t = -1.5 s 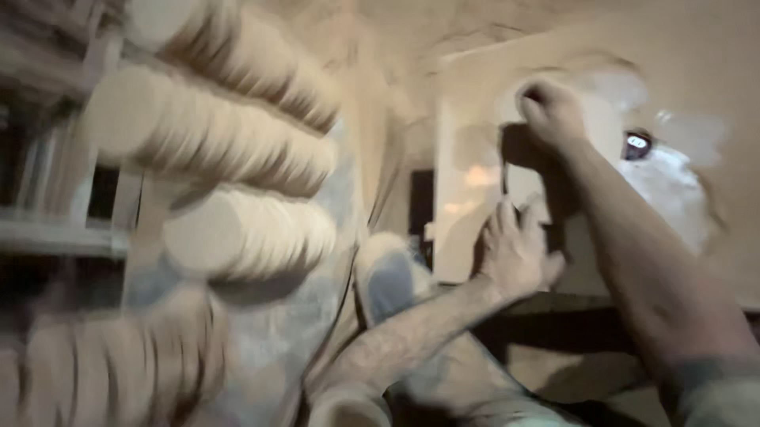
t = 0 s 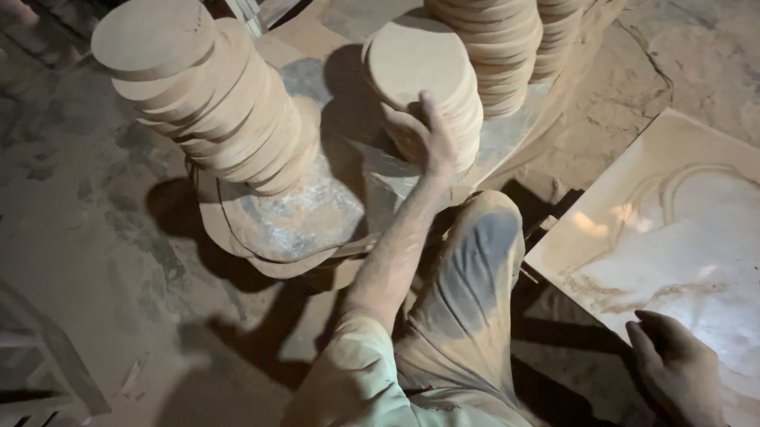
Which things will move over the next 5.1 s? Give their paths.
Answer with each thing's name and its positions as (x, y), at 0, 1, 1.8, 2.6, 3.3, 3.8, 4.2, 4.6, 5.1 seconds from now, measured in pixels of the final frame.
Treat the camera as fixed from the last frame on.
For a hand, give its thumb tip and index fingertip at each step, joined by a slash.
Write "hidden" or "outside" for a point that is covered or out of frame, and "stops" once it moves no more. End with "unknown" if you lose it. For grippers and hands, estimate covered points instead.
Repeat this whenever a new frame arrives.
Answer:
oval wooden board: (152, 36) (175, 39) (355, 154) (712, 323) (711, 325) (672, 303) (692, 311) (691, 316) (674, 309)
left hand: (427, 94)/(379, 102) (226, 21)/(211, 18) (353, 143)/(338, 94) (728, 259)/(737, 247) (675, 352)/(679, 333) (639, 299)/(663, 263) (610, 319)/(668, 294) (610, 312)/(674, 298) (592, 307)/(669, 302)
right hand: (632, 330)/(641, 317) (613, 353)/(623, 336) (591, 355)/(598, 333) (726, 358)/(720, 331) (712, 362)/(678, 336) (691, 340)/(705, 336) (651, 341)/(703, 333) (618, 349)/(697, 336) (614, 353)/(686, 339)

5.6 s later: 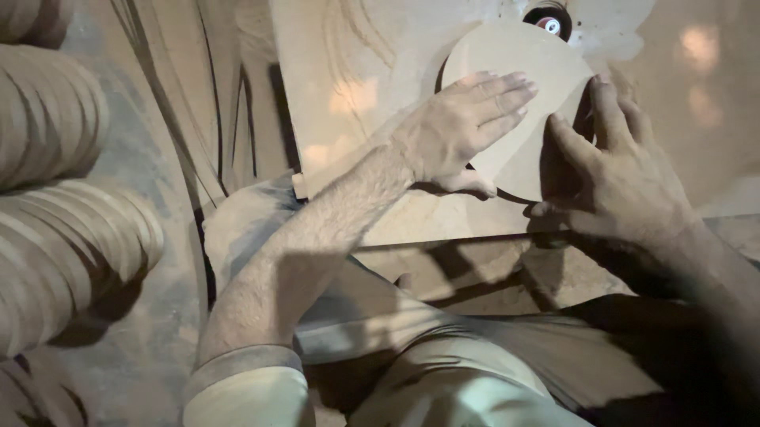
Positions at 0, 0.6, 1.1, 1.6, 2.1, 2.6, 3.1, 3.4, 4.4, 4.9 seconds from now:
oval wooden board: (518, 111) (506, 87) (480, 80) (481, 65) (454, 60) (464, 52) (455, 52) (451, 47) hidden hidden
left hand: (478, 197)/(519, 108) (501, 172)/(498, 79) (501, 156)/(471, 74) (482, 127)/(465, 57) (455, 141)/(451, 61) (449, 133)/(443, 31) (460, 132)/(428, 30) (464, 120)/(426, 38) (428, 160)/(376, 107) unknown
right hand: (535, 219)/(551, 117) (565, 183)/(524, 118) (552, 116)/(512, 94) (496, 82)/(479, 63) (470, 20)/(473, 20) (450, 22)/(457, 18) (440, 14)/(442, 5) outside unknown

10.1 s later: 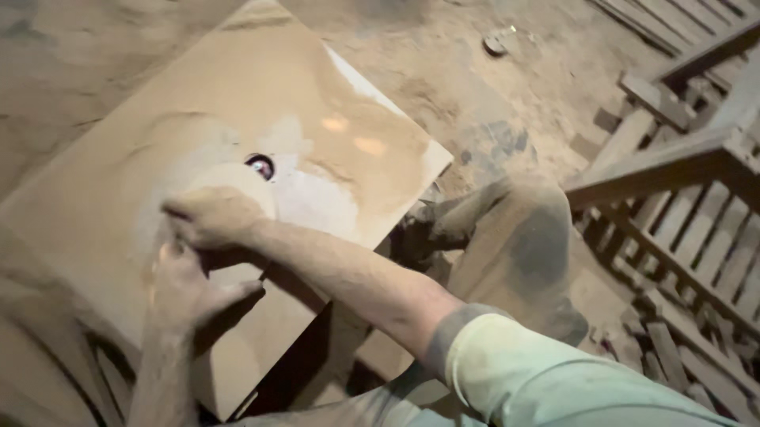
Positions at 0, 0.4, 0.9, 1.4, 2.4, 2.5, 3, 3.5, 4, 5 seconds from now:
oval wooden board: (221, 216) (217, 202) (208, 254) (234, 250) (209, 230) (202, 224) (198, 258) (201, 242) (223, 230) (220, 239)
left hand: (259, 280)/(221, 218) (282, 247)/(221, 231) (273, 301)/(191, 259) (247, 327)/(202, 266) (261, 275)/(190, 253) (259, 269)/(189, 249) (263, 296)/(197, 273) (215, 308)/(156, 239) (233, 291)/(167, 221) (256, 280)/(160, 257)
right hand: (175, 219)/(171, 212) (162, 195)/(160, 191) (151, 243)/(146, 233) (179, 233)/(179, 226) (147, 213)/(154, 209) (149, 213)/(154, 207) (165, 233)/(167, 218) (171, 236)/(168, 225) (162, 234)/(166, 230) (158, 234)/(160, 225)

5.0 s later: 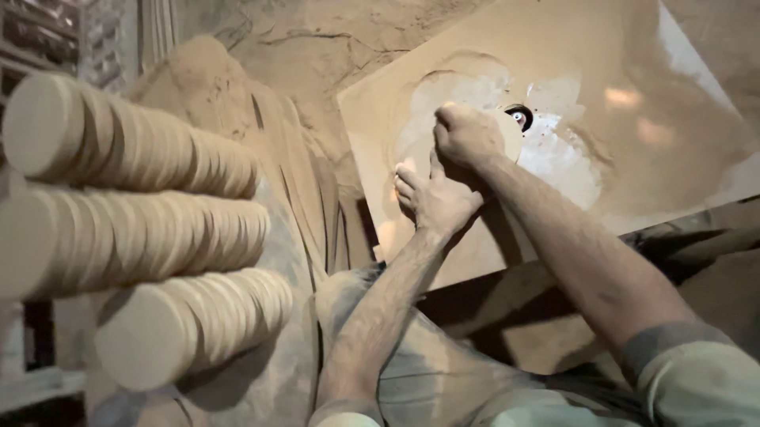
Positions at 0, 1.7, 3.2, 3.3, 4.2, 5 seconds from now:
oval wooden board: (473, 148) (470, 137) (444, 122) (436, 121) (494, 208) (451, 262)
left hand: (480, 193)/(429, 144) (469, 187)/(456, 171) (445, 163)/(430, 146) (441, 162)/(431, 146) (479, 266)/(434, 244) (404, 316)/(394, 290)
right hand: (438, 125)/(441, 121) (429, 96)/(430, 89) (419, 96)/(424, 92) unknown

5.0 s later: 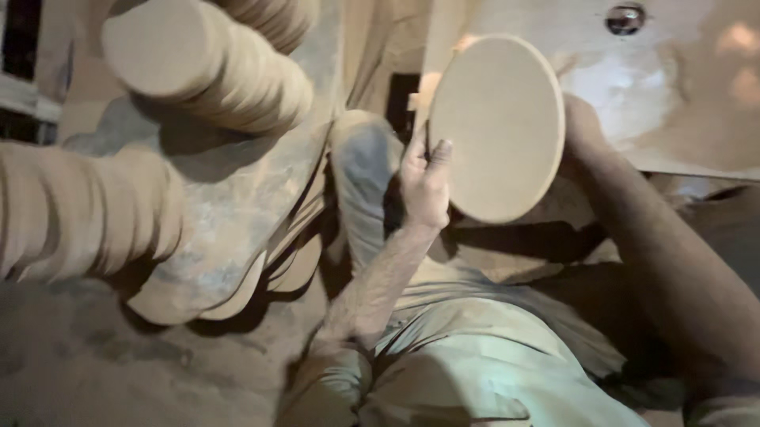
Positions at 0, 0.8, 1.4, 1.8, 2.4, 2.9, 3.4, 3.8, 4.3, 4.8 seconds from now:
oval wooden board: (496, 128) (118, 32) (139, 47) (169, 33) (151, 37) stops
oval wooden board: hidden outside outside outside outside outside outside (156, 213) (396, 164) (679, 126)
left hand: (447, 139)/(444, 115) (111, 61)/(100, 80) (74, 70)/(75, 49) (93, 66)/(113, 59) (102, 176)/(36, 180) (22, 228)/outside outside (153, 173)/(118, 162) (301, 134)/(296, 105) (593, 123)/(594, 104)
right hand: (539, 102)/(527, 104) (521, 152)/(517, 149) (531, 158)/(529, 156) (521, 158)/(521, 152) (532, 177)/(533, 160) (543, 195)/(543, 177) (555, 192)/(550, 174) (565, 187)/(562, 164) (526, 208)/(528, 148) (642, 152)/(656, 123)

